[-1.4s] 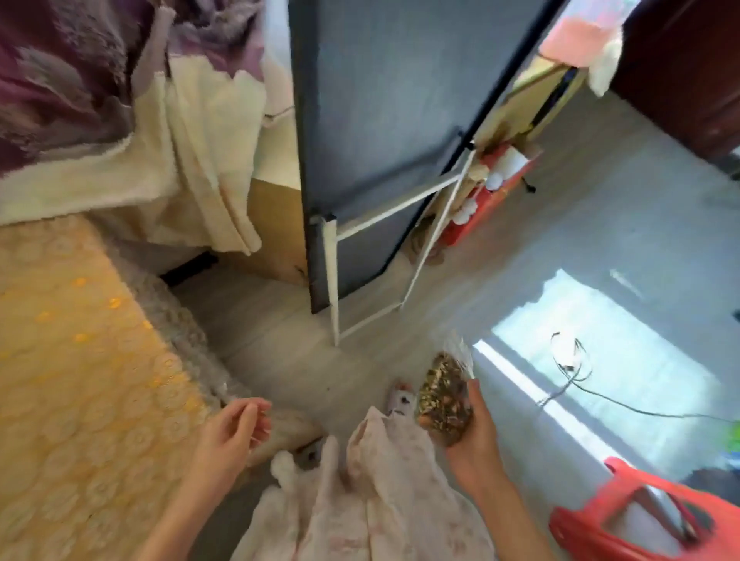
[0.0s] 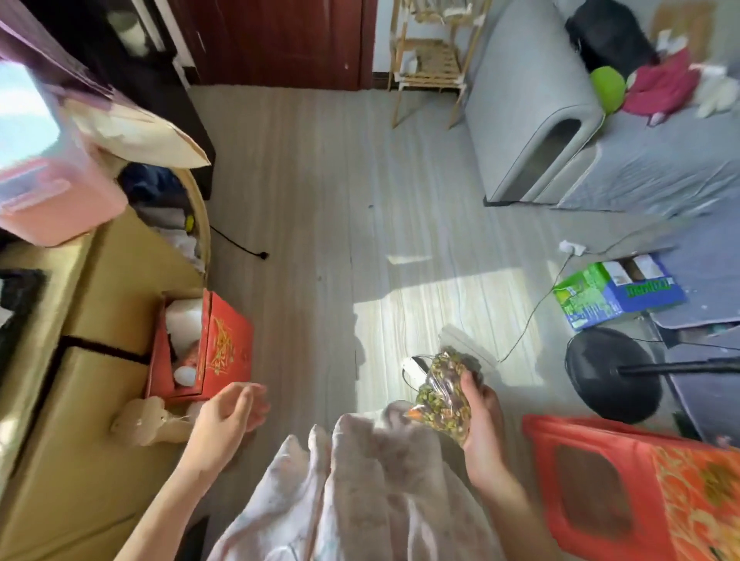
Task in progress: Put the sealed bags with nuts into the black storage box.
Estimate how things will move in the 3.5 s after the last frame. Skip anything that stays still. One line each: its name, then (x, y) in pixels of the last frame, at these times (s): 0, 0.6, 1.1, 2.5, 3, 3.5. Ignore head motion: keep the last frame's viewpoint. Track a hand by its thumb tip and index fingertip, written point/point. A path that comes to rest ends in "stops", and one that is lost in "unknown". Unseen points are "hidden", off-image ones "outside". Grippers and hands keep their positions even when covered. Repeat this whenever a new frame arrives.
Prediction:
clear sealed bag of nuts: (445, 390) (439, 207) (436, 110) outside outside outside
left hand: (250, 387)/(266, 391) (296, 194)/(308, 200) (318, 96)/(328, 99) outside outside outside
right hand: (459, 371)/(455, 380) (447, 186)/(443, 206) (441, 94)/(441, 111) outside outside outside

